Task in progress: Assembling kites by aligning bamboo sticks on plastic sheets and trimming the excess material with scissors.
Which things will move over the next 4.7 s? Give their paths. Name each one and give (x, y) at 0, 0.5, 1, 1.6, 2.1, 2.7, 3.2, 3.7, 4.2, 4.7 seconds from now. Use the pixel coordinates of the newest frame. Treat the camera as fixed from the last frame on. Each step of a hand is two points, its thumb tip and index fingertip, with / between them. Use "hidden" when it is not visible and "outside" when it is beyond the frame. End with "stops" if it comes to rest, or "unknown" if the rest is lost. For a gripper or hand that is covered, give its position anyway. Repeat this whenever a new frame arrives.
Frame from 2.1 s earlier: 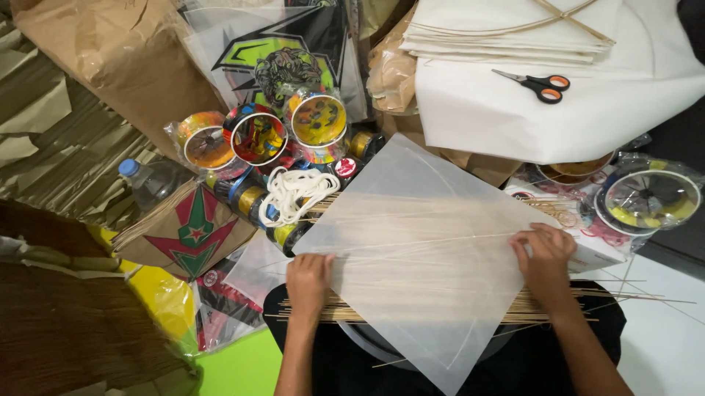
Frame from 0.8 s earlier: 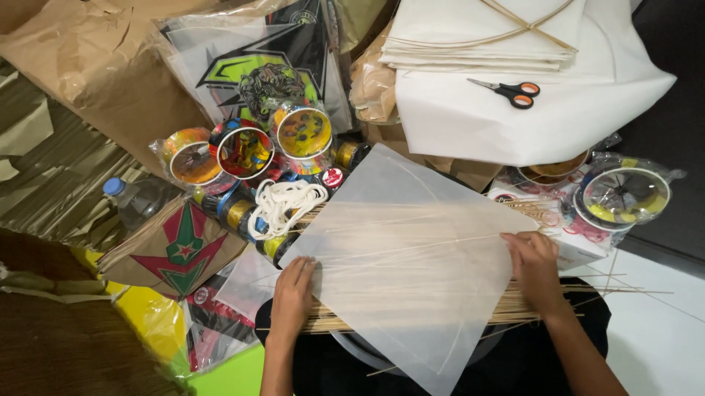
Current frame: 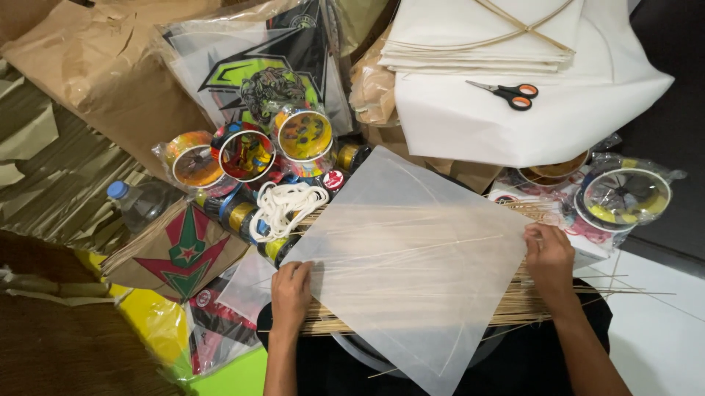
translucent white kite with bamboo frame: (409, 260) (407, 258) (407, 261) (407, 260) (403, 262) (399, 265) (382, 256) (373, 236) (341, 171) (319, 135)
left hand: (310, 275)/(311, 263) (304, 260)/(291, 254) (301, 261)/(288, 259) (311, 271)/(299, 260) (305, 272)/(293, 257) (297, 276)/(285, 255) (273, 281)/(265, 258) (257, 273)/(244, 249) (219, 223)/(194, 204) (204, 206)/(178, 190)
right hand: (528, 237)/(529, 228) (523, 228)/(537, 222) (519, 228)/(531, 222) (505, 225)/(514, 215) (504, 230)/(508, 217) (499, 238)/(499, 213) (492, 229)/(490, 201) (487, 212)/(482, 184) (468, 156)/(466, 125) (465, 142)/(456, 106)

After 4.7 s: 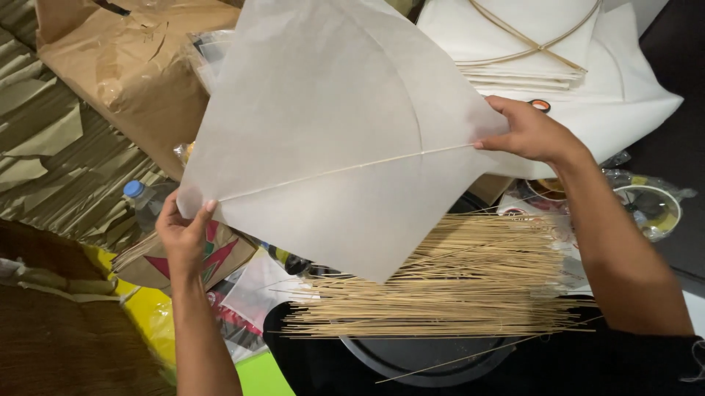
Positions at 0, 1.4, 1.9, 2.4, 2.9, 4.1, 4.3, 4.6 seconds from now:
translucent white kite with bamboo frame: (336, 137) (382, 294) (398, 286) stops
left hand: (218, 202)/(194, 185) (247, 282)/(247, 270) (285, 288)/(291, 282) (263, 293)/(276, 274) (285, 277)/(277, 276) (284, 290)/(279, 274) (282, 289)/(276, 272) (279, 283)/(274, 267)
right hand: (479, 149)/(471, 115) (494, 236)/(491, 225) (506, 263)/(495, 258) (529, 250)/(522, 244) (504, 243)/(508, 240) (484, 262)/(485, 236) stops

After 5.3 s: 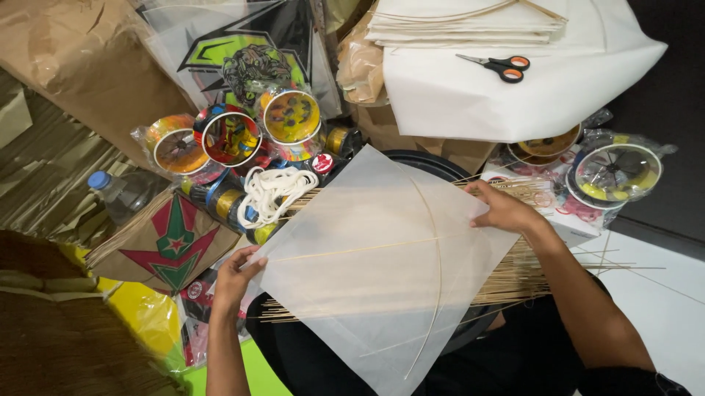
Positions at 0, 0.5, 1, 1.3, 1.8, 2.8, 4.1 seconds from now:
left hand: (263, 262)/(255, 248) (275, 260)/(266, 247) (327, 279)/(305, 247) (328, 277)/(303, 248) (394, 277)/(384, 242) (365, 278)/(351, 243) (381, 287)/(356, 255)
right hand: (474, 225)/(466, 193) (476, 215)/(472, 185) (447, 252)/(447, 219) (454, 249)/(454, 217) (394, 270)/(387, 235) (490, 230)/(505, 199) (420, 275)/(440, 239)

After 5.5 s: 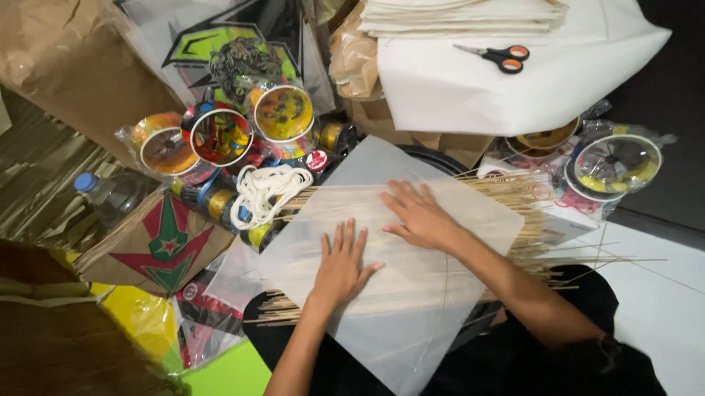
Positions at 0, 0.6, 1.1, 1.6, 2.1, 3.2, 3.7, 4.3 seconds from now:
translucent white kite with bamboo frame: (391, 255) (390, 252) (394, 251) (406, 250) (410, 247) (406, 243) (395, 247) (392, 251)
black and orange scissors: (496, 56) (496, 56) (496, 56) (503, 55) (551, 71) (546, 210) (513, 184) (491, 220)
left hand: (380, 265)/(365, 230) (376, 270)/(358, 232) (378, 268)/(365, 230) (409, 292)/(404, 251) (397, 384)/(438, 331) (402, 376)/(403, 317) (367, 345)/(371, 330) (352, 344)/(356, 324)
right hand: (385, 227)/(379, 191) (394, 180)/(396, 155) (502, 81)/(513, 94) (520, 62)/(522, 49) (565, 86)/(563, 64) (546, 233)/(546, 209) (512, 203)/(515, 183) (494, 232)/(485, 210)

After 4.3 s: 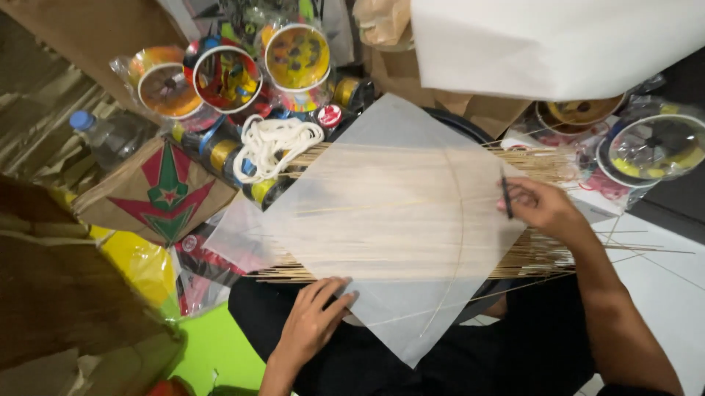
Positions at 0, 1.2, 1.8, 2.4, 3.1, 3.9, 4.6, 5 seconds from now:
translucent white kite with bamboo frame: (397, 220) (410, 192) (417, 189) (422, 186) stops
black and orange scissors: (507, 196) (456, 336) stops
left hand: (346, 312)/(352, 292) (407, 333)/(413, 335) (415, 326)/(418, 322) (426, 317)/(425, 319) (432, 319)/(431, 326) (431, 316)/(431, 318) (430, 314)/(431, 321) (433, 318)/(432, 324)
right hand: (508, 209)/(501, 185) (474, 362)/(453, 348) (475, 362)/(458, 350) (471, 359)/(461, 351) (467, 358)/(460, 351) (463, 354)/(456, 347) (465, 357)/(457, 349) (467, 358)/(459, 352)

